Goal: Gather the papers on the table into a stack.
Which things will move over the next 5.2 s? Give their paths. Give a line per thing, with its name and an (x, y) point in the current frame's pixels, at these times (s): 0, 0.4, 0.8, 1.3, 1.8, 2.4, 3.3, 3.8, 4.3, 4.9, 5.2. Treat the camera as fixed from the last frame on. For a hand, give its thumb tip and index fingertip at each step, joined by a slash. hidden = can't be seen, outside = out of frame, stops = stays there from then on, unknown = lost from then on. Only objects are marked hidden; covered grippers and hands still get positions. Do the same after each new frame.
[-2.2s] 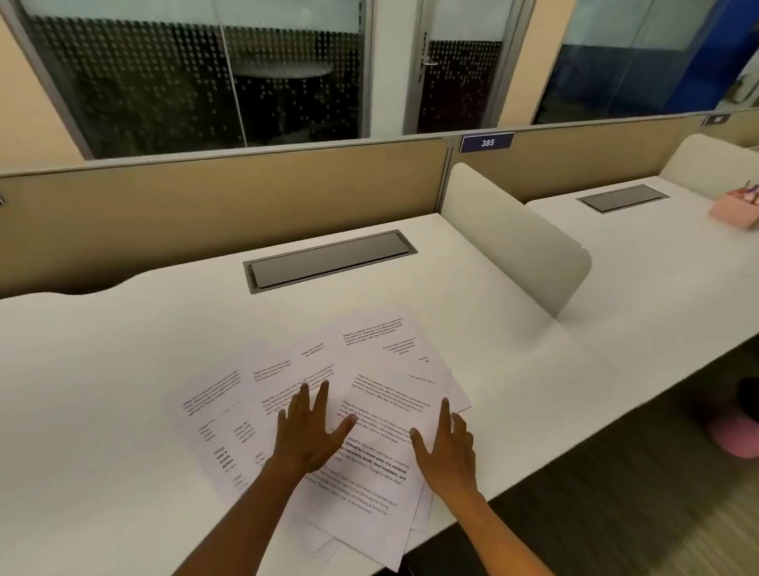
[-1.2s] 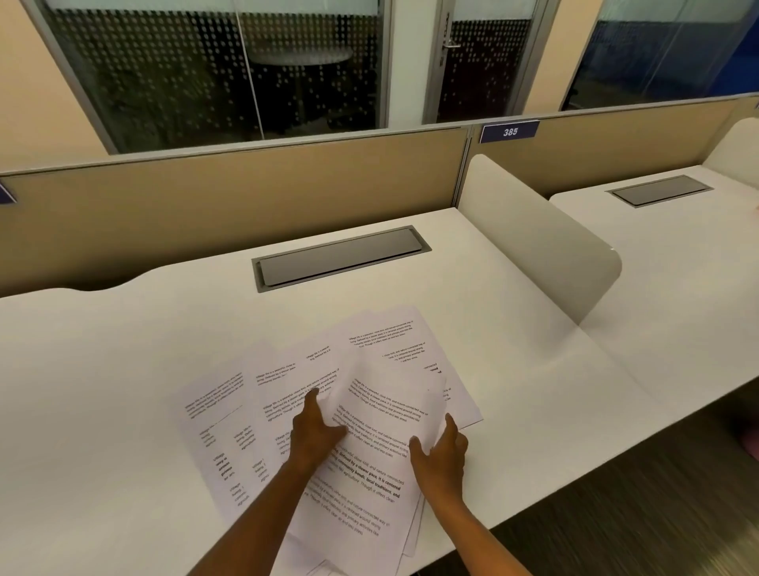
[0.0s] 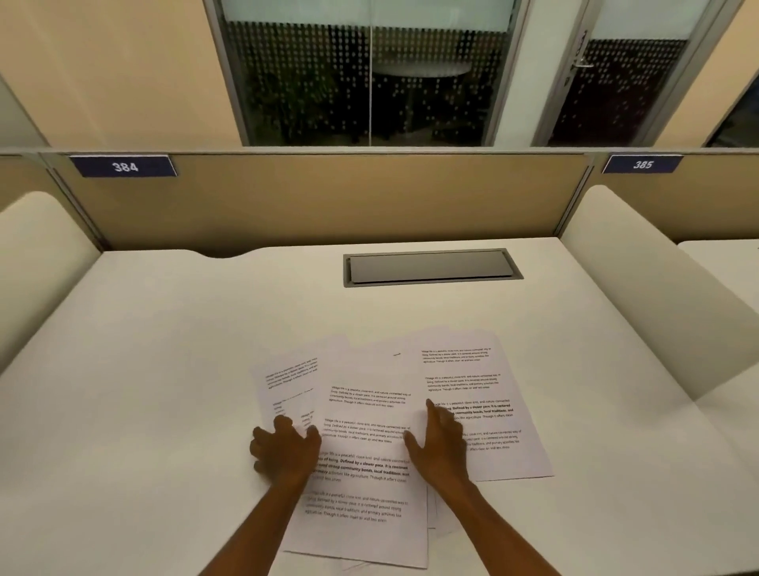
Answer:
stack of printed white papers: (385, 439) (384, 438) (391, 435) (393, 438) (394, 439) (402, 436) (392, 431) (383, 423) (376, 419) (381, 390) (387, 355)
left hand: (312, 428)/(287, 425) (316, 421)/(287, 416) (337, 419)/(309, 411) (375, 404)/(347, 386) (351, 417)/(330, 398) (377, 410)/(355, 388) (363, 390)/(333, 395) (365, 398)/(338, 394) (338, 407)/(330, 397) (342, 381)/(344, 367) (343, 358)/(343, 349)
right hand: (407, 428)/(433, 397) (481, 401)/(522, 387) (452, 410)/(486, 392) (415, 406)/(448, 392) (438, 414)/(472, 395) (432, 398)/(469, 387) (432, 399)/(465, 393) (418, 402)/(446, 392) (404, 408)/(432, 391) (421, 389)/(463, 378) (428, 367)/(433, 361)

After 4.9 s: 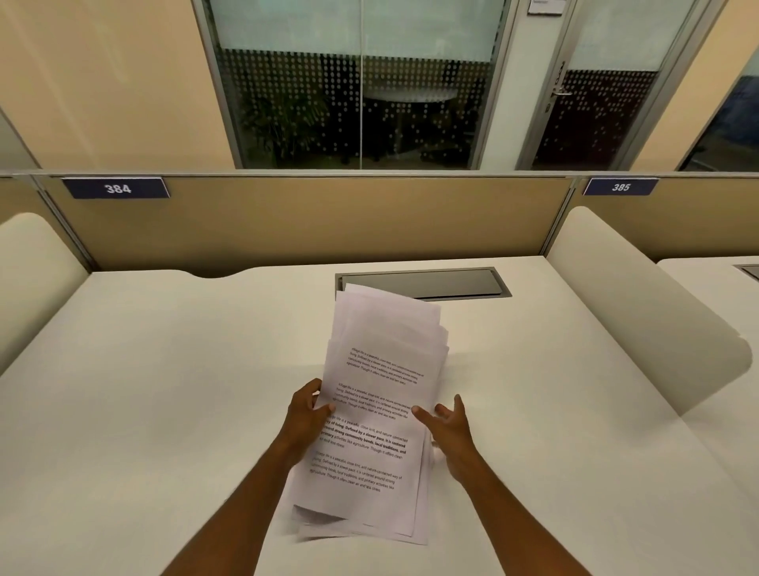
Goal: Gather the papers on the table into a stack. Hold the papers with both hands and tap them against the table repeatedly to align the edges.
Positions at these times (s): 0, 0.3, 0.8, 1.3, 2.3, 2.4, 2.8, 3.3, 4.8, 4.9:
stack of printed white papers: (374, 410) (379, 375) (387, 308) (385, 322) (388, 350) (389, 349) (388, 349) (388, 346) (384, 338) (383, 340)
left hand: (334, 402)/(336, 387) (336, 379)/(335, 369) (341, 336)/(340, 320) (340, 347)/(341, 329) (333, 291)/(338, 306) (334, 284)/(340, 305) (332, 280)/(340, 300) (360, 298)/(350, 300) (347, 343)/(343, 330) (347, 348)/(341, 336)
right hand: (413, 408)/(455, 397) (420, 386)/(425, 379) (427, 322)/(437, 307) (425, 339)/(433, 321) (451, 294)/(430, 313) (450, 286)/(430, 307) (447, 284)/(435, 306) (426, 291)/(435, 297) (416, 346)/(433, 326) (414, 351)/(431, 332)

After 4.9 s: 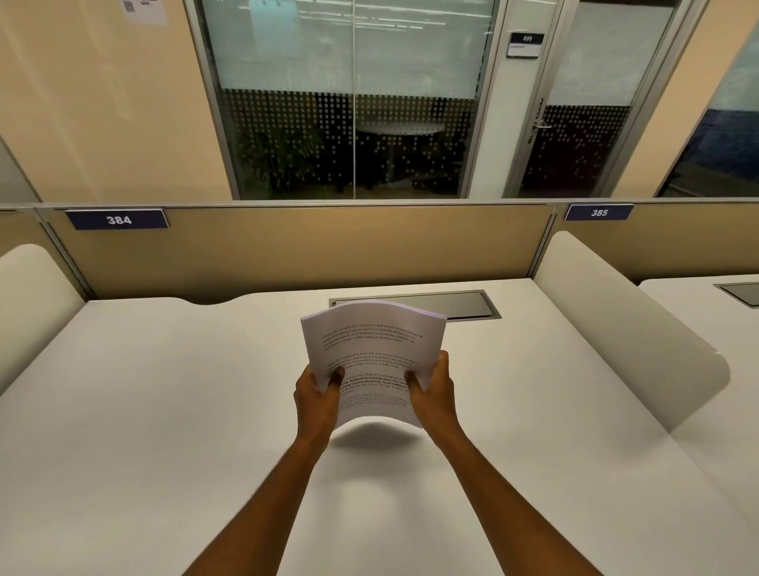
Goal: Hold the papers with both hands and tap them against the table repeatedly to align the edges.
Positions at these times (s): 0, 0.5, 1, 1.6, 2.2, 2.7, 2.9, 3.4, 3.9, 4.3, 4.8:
stack of printed white papers: (375, 362) (380, 374) (362, 339) (378, 359) (376, 358) (375, 390) (374, 395) (371, 389) (376, 371) (372, 332) (373, 342)
left hand: (340, 370)/(334, 358) (337, 381)/(336, 372) (326, 324)/(333, 323) (326, 332)/(315, 319) (307, 366)/(313, 359) (305, 399)/(308, 392) (303, 408)/(306, 401) (300, 402)/(304, 395) (304, 362)/(306, 365) (315, 295)/(315, 304) (353, 289)/(355, 291)
right hand: (405, 372)/(421, 353) (410, 373)/(425, 355) (433, 343)/(443, 329) (431, 340)/(430, 335) (437, 352)/(437, 342) (433, 389)/(435, 376) (433, 398)/(435, 383) (431, 394)/(433, 378) (435, 379)/(439, 369) (438, 372)/(440, 365) (409, 342)/(416, 330)

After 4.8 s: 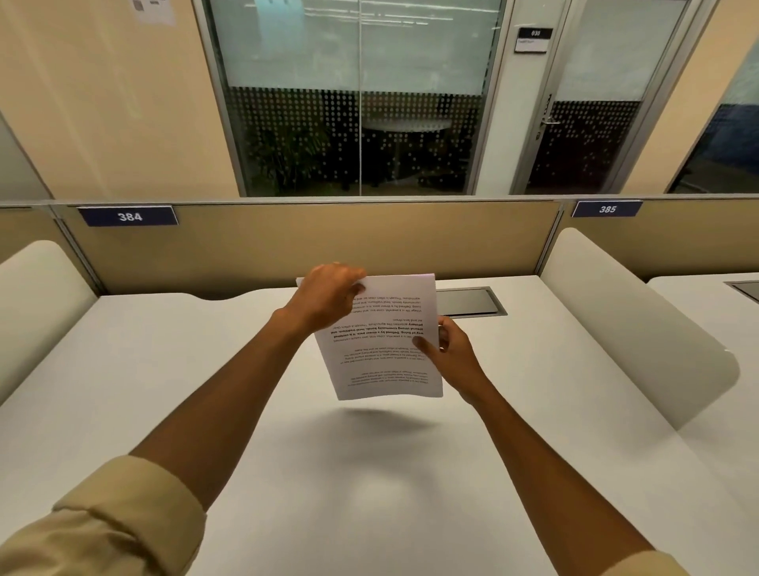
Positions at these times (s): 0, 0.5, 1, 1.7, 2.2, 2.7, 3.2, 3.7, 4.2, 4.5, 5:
stack of printed white papers: (378, 337) (394, 343) (389, 331) (388, 359) (386, 367) (380, 333) (370, 351) (378, 349) (381, 356) (379, 358) (377, 382)
left hand: (359, 285)/(361, 287) (352, 298)/(328, 298) (339, 329)/(346, 326) (337, 367)/(342, 369) (340, 387)/(342, 379) (331, 328)/(327, 335) (351, 320)/(348, 325) (325, 319)/(310, 321) (312, 350)/(311, 340) (310, 348)/(311, 342) (302, 389)/(308, 384)
right hand: (415, 337)/(421, 326) (432, 333)/(430, 324) (428, 324)/(427, 316) (426, 362)/(426, 350) (424, 376)/(426, 361) (437, 339)/(449, 327) (429, 340)/(430, 335) (438, 333)/(435, 329) (442, 342)/(440, 335) (441, 349)/(440, 343) (440, 384)/(440, 373)

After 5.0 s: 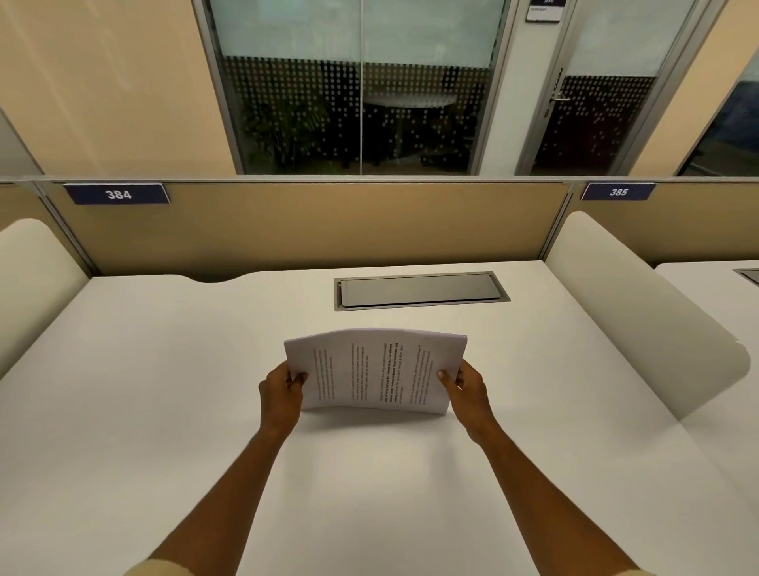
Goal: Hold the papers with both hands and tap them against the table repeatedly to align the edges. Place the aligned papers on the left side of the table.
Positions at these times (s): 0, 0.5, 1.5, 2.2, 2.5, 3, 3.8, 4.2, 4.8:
stack of printed white papers: (376, 371) (378, 372) (382, 334) (407, 321) (402, 340) (381, 372) (255, 337) (170, 336) (115, 329)
left hand: (300, 376)/(305, 372) (301, 381)/(308, 377) (364, 275)/(368, 282) (360, 315)/(337, 298) (352, 348)/(353, 344) (331, 371)/(333, 370) (202, 341)/(202, 342) (118, 338)/(115, 336) (68, 331)/(59, 327)
right hand: (441, 373)/(442, 361) (442, 377)/(443, 364) (425, 342)/(423, 342) (449, 324)/(444, 320) (442, 339)/(439, 337) (425, 369)/(420, 366) (296, 334)/(301, 329) (210, 331)/(223, 326) (164, 324)/(165, 319)

